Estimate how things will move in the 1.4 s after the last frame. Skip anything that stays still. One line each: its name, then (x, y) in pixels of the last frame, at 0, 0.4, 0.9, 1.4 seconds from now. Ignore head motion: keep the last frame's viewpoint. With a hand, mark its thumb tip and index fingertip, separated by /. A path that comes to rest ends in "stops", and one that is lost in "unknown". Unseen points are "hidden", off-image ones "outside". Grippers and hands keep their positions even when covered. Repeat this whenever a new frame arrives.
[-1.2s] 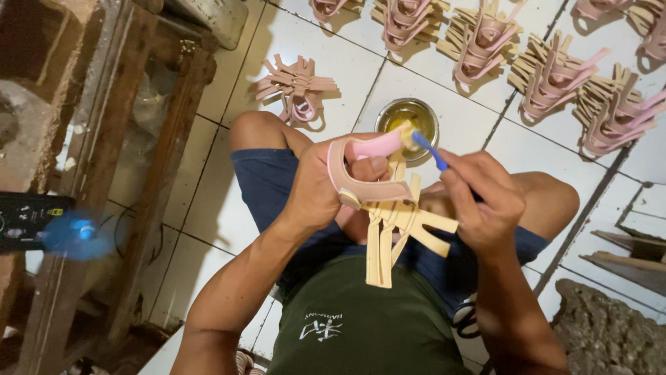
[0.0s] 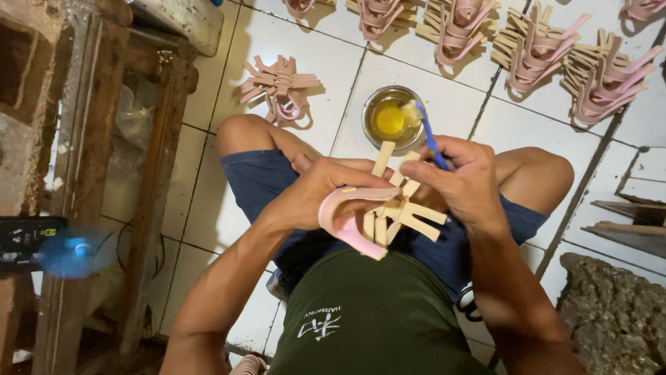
pink and tan strappy sandal upper: (381, 206) (366, 208) (363, 201) (361, 202)
blue toothbrush: (431, 141) (425, 158) (446, 132) (431, 162)
left hand: (374, 225)/(397, 189) (362, 219)/(386, 191) (360, 211)/(383, 179) (355, 213)/(382, 181)
right hand: (408, 167)/(414, 159) (438, 167)/(430, 146) (456, 142)/(454, 123) (447, 170)/(443, 150)

